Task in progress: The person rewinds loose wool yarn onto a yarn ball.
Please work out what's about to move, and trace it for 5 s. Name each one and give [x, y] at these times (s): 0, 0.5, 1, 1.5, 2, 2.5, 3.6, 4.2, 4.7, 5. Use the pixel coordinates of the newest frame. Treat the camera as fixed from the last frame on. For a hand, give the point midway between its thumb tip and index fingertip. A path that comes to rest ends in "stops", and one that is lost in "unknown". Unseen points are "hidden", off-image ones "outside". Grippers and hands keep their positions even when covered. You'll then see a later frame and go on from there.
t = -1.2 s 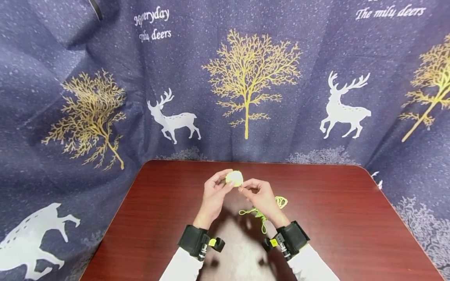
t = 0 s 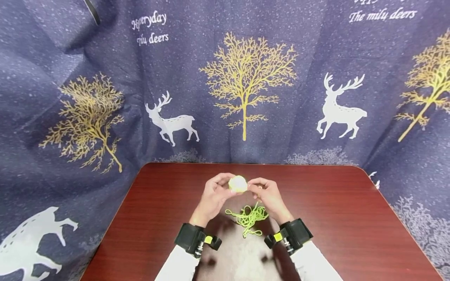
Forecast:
yellow-green yarn ball: [238, 184] [227, 175] [232, 196] [235, 188] [223, 170] [226, 199] [231, 177] [238, 206] [237, 187] [230, 172]
loose green yarn tangle: [250, 218] [250, 219] [262, 209] [261, 208] [258, 214] [264, 211] [261, 218] [261, 212] [259, 213] [258, 214]
left hand: [235, 186] [226, 175] [233, 197] [232, 188] [222, 170] [227, 201] [229, 177] [238, 207] [234, 187] [225, 173]
right hand: [247, 186] [242, 194] [258, 178] [255, 182] [243, 194] [249, 187] [241, 195] [256, 179] [251, 184] [242, 194]

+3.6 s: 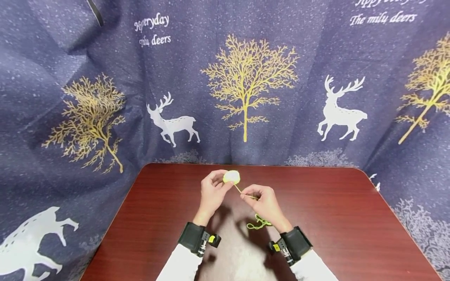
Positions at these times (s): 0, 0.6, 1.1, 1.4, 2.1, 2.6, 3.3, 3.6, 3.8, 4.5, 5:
yellow-green yarn ball: [231, 178] [238, 207] [238, 189] [230, 174] [203, 166] [236, 175] [232, 171] [234, 183] [239, 196] [236, 175] [233, 185]
loose green yarn tangle: [262, 220] [261, 213] [259, 215] [258, 216] [294, 216] [295, 211] [292, 212] [294, 211] [279, 216] [282, 210] [266, 219]
left hand: [229, 178] [238, 208] [234, 189] [226, 174] [200, 167] [232, 175] [229, 171] [235, 184] [241, 196] [232, 176] [233, 187]
right hand: [241, 197] [256, 181] [252, 185] [243, 196] [297, 201] [251, 186] [236, 188] [242, 187] [249, 180] [243, 188] [243, 197]

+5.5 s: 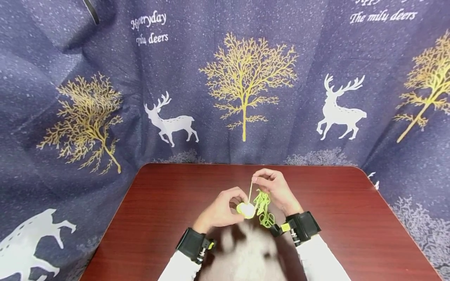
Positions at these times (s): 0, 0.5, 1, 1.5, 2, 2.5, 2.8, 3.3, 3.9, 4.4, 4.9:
yellow-green yarn ball: [246, 210] [237, 180] [231, 183] [239, 212] [233, 180] [211, 168] [225, 201] [238, 207] [227, 169] [231, 190] [240, 218]
loose green yarn tangle: [264, 209] [261, 217] [264, 222] [267, 210] [265, 216] [266, 219] [269, 214] [269, 210] [267, 219] [266, 216] [272, 207]
left hand: [245, 212] [234, 181] [231, 184] [239, 213] [229, 181] [211, 170] [227, 201] [235, 207] [223, 171] [231, 192] [238, 219]
right hand: [253, 180] [245, 193] [244, 203] [264, 178] [256, 188] [255, 202] [263, 186] [264, 179] [249, 202] [257, 193] [277, 173]

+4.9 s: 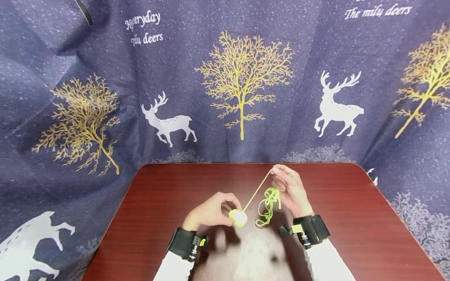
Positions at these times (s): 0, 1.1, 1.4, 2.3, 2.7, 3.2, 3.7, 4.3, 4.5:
yellow-green yarn ball: [238, 217] [229, 176] [237, 195] [238, 184] [231, 178] [234, 197] [245, 212] [232, 170] [231, 179]
loose green yarn tangle: [269, 205] [264, 217] [266, 209] [265, 215] [263, 217] [264, 212] [267, 207] [262, 217] [260, 218]
left hand: [236, 218] [229, 178] [237, 196] [235, 184] [229, 178] [235, 200] [243, 211] [229, 172] [231, 179]
right hand: [274, 171] [247, 203] [257, 184] [248, 188] [244, 199] [252, 184] [260, 174] [243, 198] [242, 200]

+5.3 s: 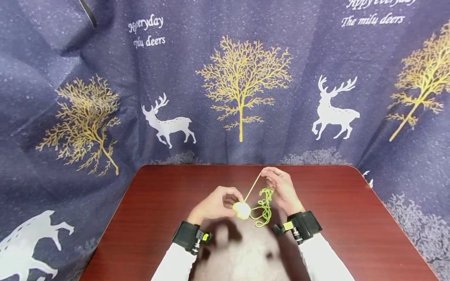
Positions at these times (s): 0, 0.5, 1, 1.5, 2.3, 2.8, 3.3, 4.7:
yellow-green yarn ball: [242, 210] [240, 181] [235, 179] [241, 200] [235, 172] [236, 189] [241, 208] [233, 180]
loose green yarn tangle: [264, 207] [263, 217] [262, 218] [266, 206] [261, 218] [263, 216] [265, 206] [259, 216]
left hand: [240, 209] [235, 180] [233, 179] [239, 200] [231, 173] [234, 189] [239, 207] [233, 178]
right hand: [263, 172] [249, 189] [243, 198] [261, 174] [243, 193] [247, 188] [264, 173] [241, 200]

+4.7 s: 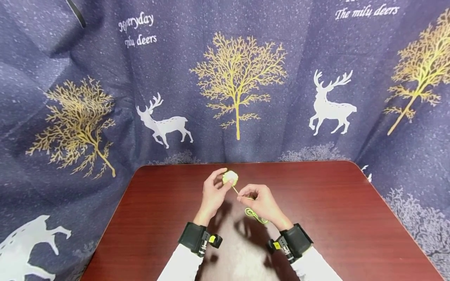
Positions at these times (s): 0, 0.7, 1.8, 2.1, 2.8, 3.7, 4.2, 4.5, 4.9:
yellow-green yarn ball: [230, 179] [240, 205] [232, 179] [236, 199] [238, 182] [235, 205] [243, 193] [233, 177] [231, 191]
loose green yarn tangle: [256, 215] [260, 207] [256, 214] [262, 210] [259, 211] [264, 203] [265, 207] [261, 214] [260, 213]
left hand: [229, 176] [242, 205] [232, 180] [238, 200] [235, 183] [237, 207] [240, 194] [231, 178] [231, 192]
right hand: [238, 199] [254, 176] [242, 201] [249, 188] [243, 191] [254, 177] [249, 185] [240, 198] [242, 194]

